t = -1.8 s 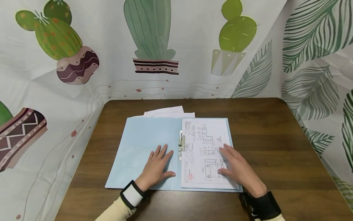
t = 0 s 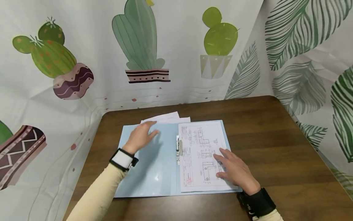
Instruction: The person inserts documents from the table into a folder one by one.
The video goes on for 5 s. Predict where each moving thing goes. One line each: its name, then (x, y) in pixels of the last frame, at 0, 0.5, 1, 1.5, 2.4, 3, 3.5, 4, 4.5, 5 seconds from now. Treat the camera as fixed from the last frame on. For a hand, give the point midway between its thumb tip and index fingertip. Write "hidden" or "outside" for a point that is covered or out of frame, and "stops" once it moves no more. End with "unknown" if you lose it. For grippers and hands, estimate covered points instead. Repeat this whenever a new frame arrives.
white printed text sheet: (170, 120) (170, 120) (170, 120) (170, 120) (170, 121) (170, 121) (167, 117) (162, 112) (153, 103) (159, 97)
left hand: (156, 128) (156, 119) (156, 121) (156, 122) (155, 120) (154, 119) (152, 111) (146, 96) (132, 78) (133, 72)

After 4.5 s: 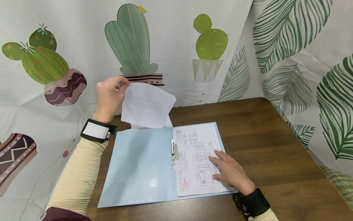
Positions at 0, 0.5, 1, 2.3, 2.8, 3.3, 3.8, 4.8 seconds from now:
white printed text sheet: (147, 107) (152, 100) (178, 111) (194, 131) (207, 132) (207, 139) (204, 147) (200, 153)
left hand: (126, 82) (126, 77) (140, 87) (155, 104) (162, 132) (165, 157) (166, 165) (165, 165)

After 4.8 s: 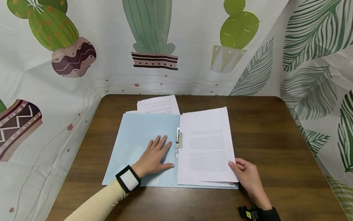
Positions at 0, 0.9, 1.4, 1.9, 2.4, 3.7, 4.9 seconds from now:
right hand: (227, 161) (224, 163) (224, 164) (225, 164) (228, 165) (213, 160) (211, 163)

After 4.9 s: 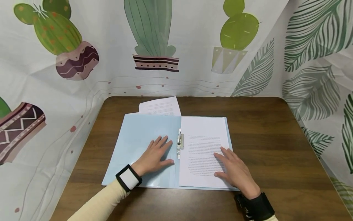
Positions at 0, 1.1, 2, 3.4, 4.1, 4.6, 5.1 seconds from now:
white printed text sheet: (133, 113) (133, 113) (135, 117) (136, 117) (136, 116) (131, 110) (129, 107)
left hand: (170, 151) (132, 107) (131, 115) (132, 117) (132, 115) (125, 103) (115, 89)

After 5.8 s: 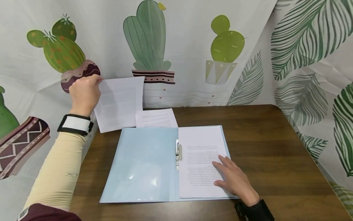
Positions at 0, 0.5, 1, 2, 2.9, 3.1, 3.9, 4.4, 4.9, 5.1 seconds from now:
white printed text sheet: (119, 104) (120, 92) (148, 99) (180, 153) (189, 165) (190, 166) (200, 161) (210, 157) (210, 159) (209, 160)
left hand: (98, 78) (94, 68) (114, 74) (157, 113) (168, 126) (169, 127) (169, 123) (167, 146) (168, 159) (168, 159)

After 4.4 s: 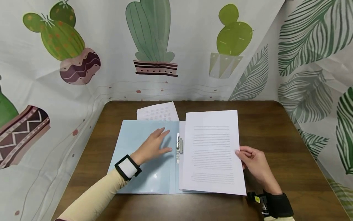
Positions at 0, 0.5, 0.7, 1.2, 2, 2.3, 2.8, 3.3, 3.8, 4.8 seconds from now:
white printed text sheet: (212, 152) (212, 154) (210, 155) (208, 155) (205, 155) stops
left hand: (168, 140) (169, 153) (169, 153) unknown
right hand: (233, 150) (231, 151) (230, 152) (226, 152) (223, 152) (223, 152) (224, 151) (223, 154) (211, 163) (209, 163)

